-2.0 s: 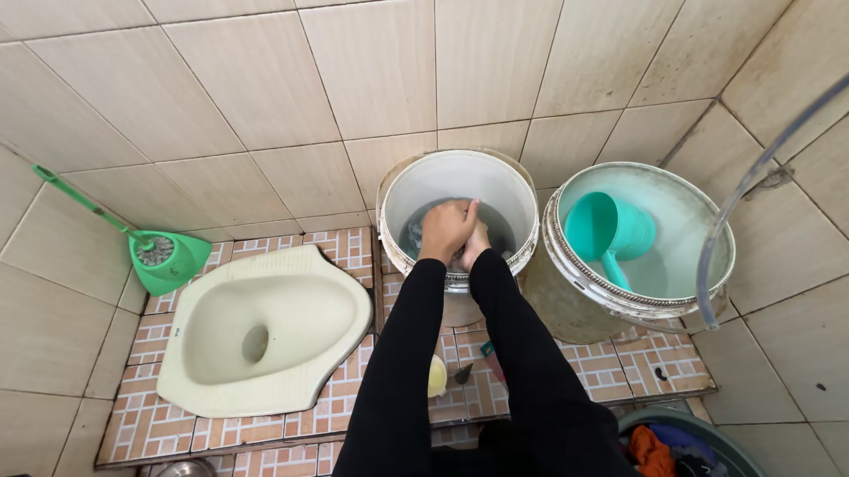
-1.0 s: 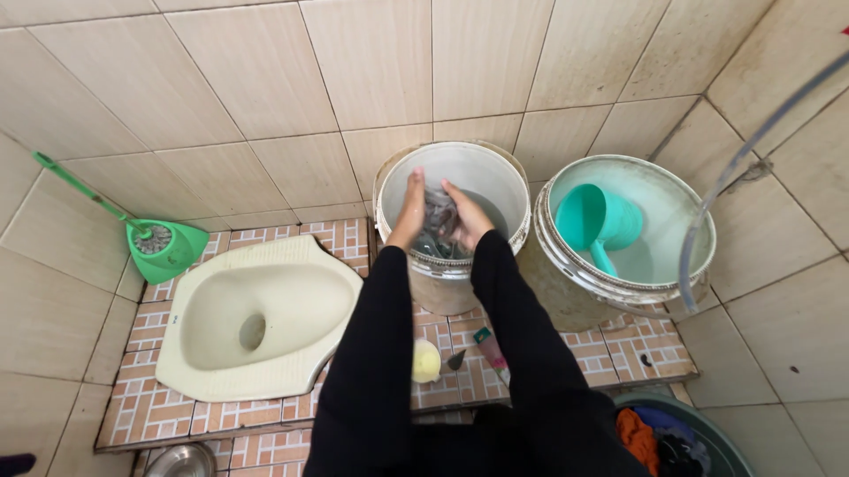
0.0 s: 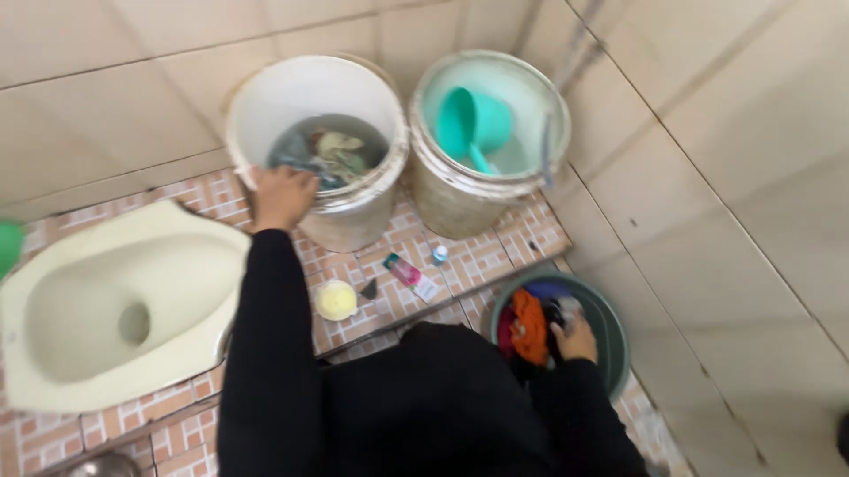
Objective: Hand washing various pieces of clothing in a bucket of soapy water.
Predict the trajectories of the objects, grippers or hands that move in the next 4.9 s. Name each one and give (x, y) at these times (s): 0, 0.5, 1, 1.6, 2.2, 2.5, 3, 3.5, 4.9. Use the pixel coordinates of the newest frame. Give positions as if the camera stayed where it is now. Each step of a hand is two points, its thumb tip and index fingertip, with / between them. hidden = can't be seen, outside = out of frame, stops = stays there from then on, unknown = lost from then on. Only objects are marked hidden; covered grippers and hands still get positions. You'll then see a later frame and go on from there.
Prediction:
pale green and cream cloth: (340, 154) (340, 154) (352, 141) (325, 121) (309, 104) (301, 105) (304, 129) (310, 134) (305, 109)
left hand: (313, 180)/(309, 177) (313, 166)/(305, 146) (290, 131)/(288, 120) (320, 143)/(281, 102) (275, 114)/(268, 89) (282, 122)/(267, 82) (306, 123)/(288, 122) (297, 124)/(277, 110) (279, 76)/(282, 91)
right hand: (551, 322)/(574, 304) (531, 249)/(537, 228) (350, 132)/(356, 126) (320, 56)/(318, 43) (352, 97)/(359, 104) (327, 91)/(303, 96) (315, 110)/(305, 120) (315, 115)/(299, 122) (325, 76)/(296, 89)

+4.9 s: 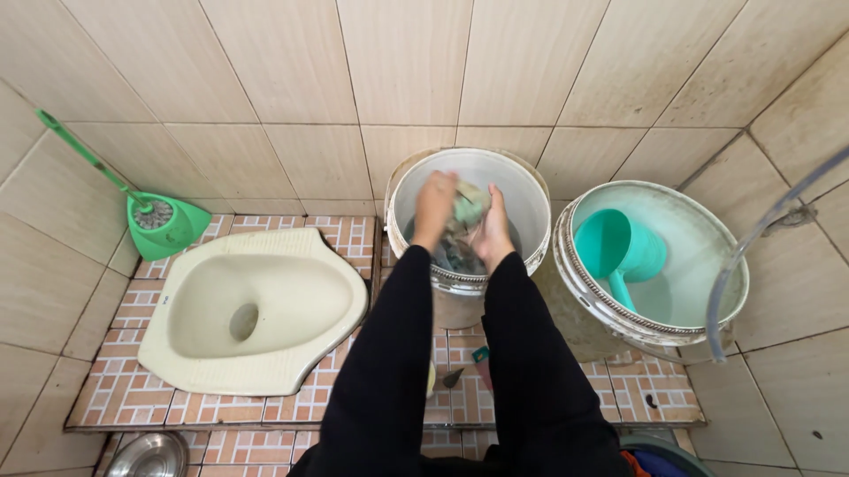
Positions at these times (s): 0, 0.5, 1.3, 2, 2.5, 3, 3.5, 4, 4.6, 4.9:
pale green and cream cloth: (467, 207) (475, 205) (476, 202) (480, 221) outside outside hidden hidden hidden hidden
dark green patterned garment: (448, 241) (448, 241) (448, 241) (448, 241) (448, 241) (448, 241) (448, 241) (476, 229) (464, 232) (475, 202)
left hand: (460, 179)/(454, 189) (498, 207)/(472, 190) (489, 194)/(481, 203) (423, 225)/(417, 226) (466, 244)/(454, 235) (469, 252)/(463, 238) (425, 230)/(427, 211) (441, 223)/(444, 202) (438, 230)/(433, 208) (467, 235)/(454, 218)
right hand: (493, 185)/(461, 189) (491, 187)/(458, 196) (479, 191)/(462, 196) (504, 204)/(482, 204) outside outside (530, 295)/(527, 274) (448, 227)/(449, 227) (478, 181)/(486, 175) (503, 143)/(518, 140)

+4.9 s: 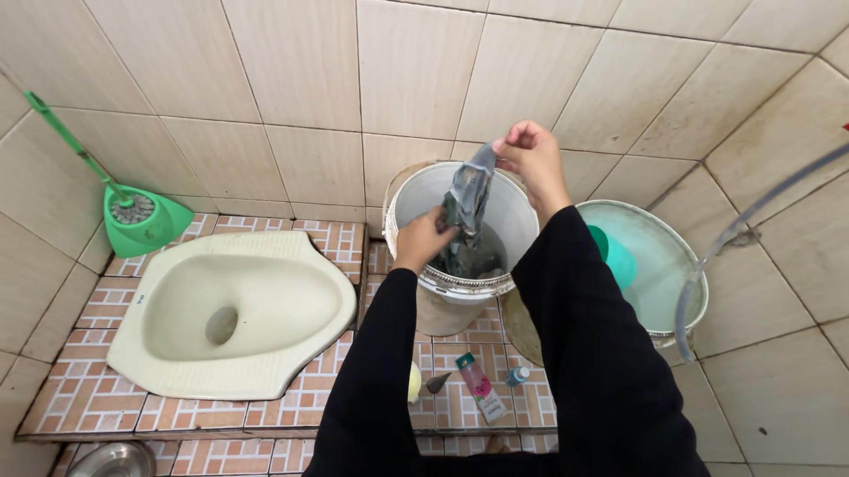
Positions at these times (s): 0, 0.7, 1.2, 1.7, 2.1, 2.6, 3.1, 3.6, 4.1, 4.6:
dark green patterned garment: (468, 199) (470, 197) (489, 179) (508, 195) (470, 200) (457, 182) (463, 200) (487, 197) (480, 235) (464, 219)
left hand: (458, 231)/(445, 215) (485, 125)/(486, 129) (479, 184)/(470, 172) (459, 170)/(471, 182) (480, 137)/(485, 125) (457, 90)/(459, 97) (458, 256)/(445, 183) (473, 182)/(478, 168) (471, 216)/(483, 203) (461, 216)/(462, 210)
right hand: (498, 143)/(512, 140) (493, 157)/(490, 152) (541, 81)/(538, 92) (612, 92)/(600, 97) (515, 177)/(517, 171) (490, 170)/(483, 170) (479, 165)/(471, 163) (536, 200)/(518, 193) (471, 239)/(460, 231) (474, 222)/(471, 214)

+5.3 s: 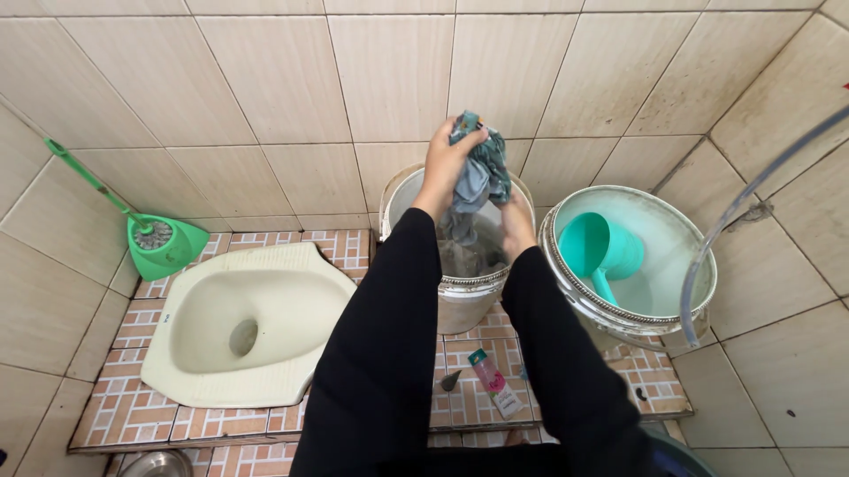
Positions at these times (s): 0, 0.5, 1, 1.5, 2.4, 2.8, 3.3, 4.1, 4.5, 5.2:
dark green patterned garment: (478, 168) (461, 208) (467, 213) (469, 210) (445, 234) (441, 224) (468, 232) (463, 242) (444, 228) outside
left hand: (484, 131)/(478, 122) (460, 179)/(451, 167) (488, 204)/(473, 197) (481, 209)/(471, 200) (452, 190)/(441, 201) (443, 194)/(442, 195) (485, 205)/(467, 194) (464, 205)/(460, 208) (421, 174)/(441, 174) (465, 268)/(458, 253)
right hand: (496, 196)/(501, 183) (497, 191)/(458, 186) (476, 196)/(448, 199) (472, 206)/(449, 208) (454, 199)/(445, 204) (458, 201)/(437, 205) (474, 187)/(449, 193) (464, 202)/(439, 207) (447, 214)/(435, 217) outside/(742, 472)

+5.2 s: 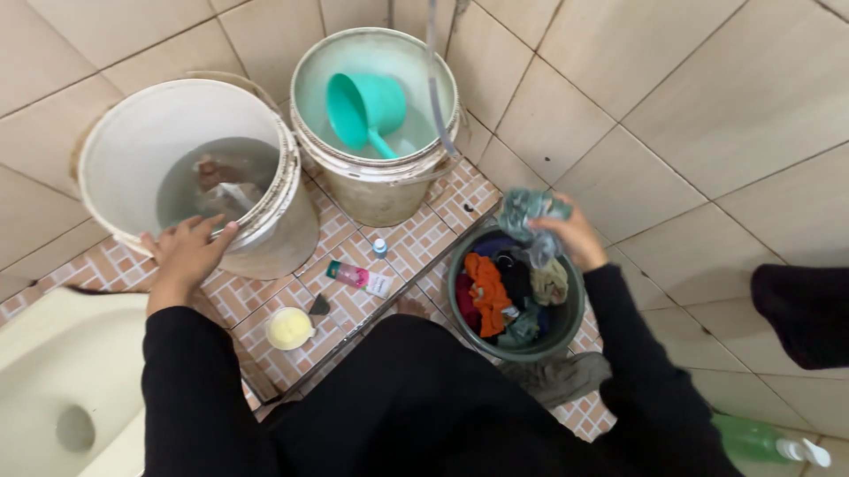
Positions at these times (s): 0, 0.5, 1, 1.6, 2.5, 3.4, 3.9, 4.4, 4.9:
dark green patterned garment: (531, 216) (520, 260) hidden hidden hidden hidden hidden hidden hidden
peach floral garment: (223, 182) (223, 182) (223, 182) (237, 186) (97, 159) (89, 130) (166, 179) (155, 177) (181, 210)
left hand: (235, 227)/(223, 216) (216, 242)/(206, 236) (159, 219)/(145, 214) (153, 223)/(141, 216) (195, 219)/(137, 207) outside (121, 221)/(120, 219) (153, 170)/(152, 155) (159, 187)/(153, 161)
right hand: (531, 224)/(543, 194) (517, 271)/(519, 249) (258, 203)/(272, 200) (229, 200)/(235, 197) outside (150, 191)/(167, 166) (146, 118)/(125, 118) (180, 173)/(114, 159) (146, 182)/(151, 223)

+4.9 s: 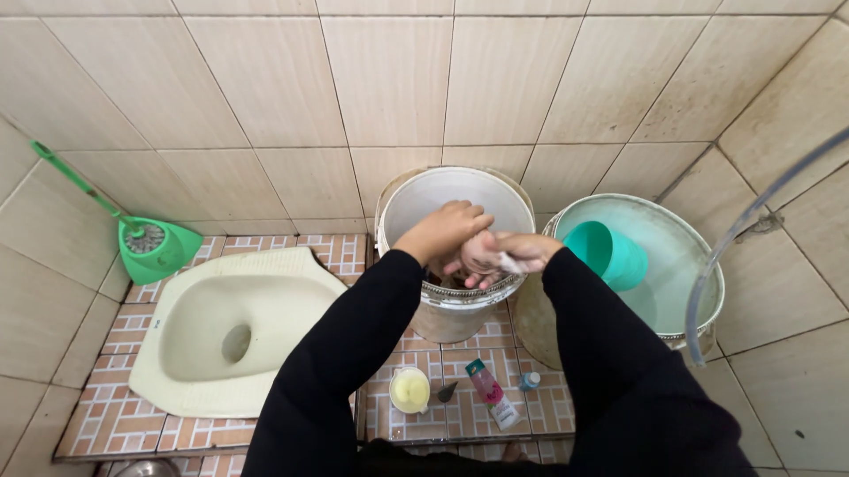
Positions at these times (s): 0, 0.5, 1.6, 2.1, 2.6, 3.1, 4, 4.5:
peach floral garment: (475, 258) (458, 249) (470, 214) (464, 185) (461, 171) (432, 213) (436, 192) (456, 187)
left hand: (476, 236)/(489, 222) (463, 220)/(466, 214) (485, 222)/(490, 207) (485, 187)/(477, 190) (479, 148)/(473, 149) (432, 164)/(401, 115) (436, 174)/(434, 174) (452, 170)/(452, 168)
right hand: (489, 236)/(455, 253) (462, 232)/(467, 228) (495, 214)/(479, 187) (444, 235)/(445, 224) (443, 238)/(440, 228) (491, 202)/(485, 197) (491, 241)/(471, 205) (463, 260)/(464, 251)

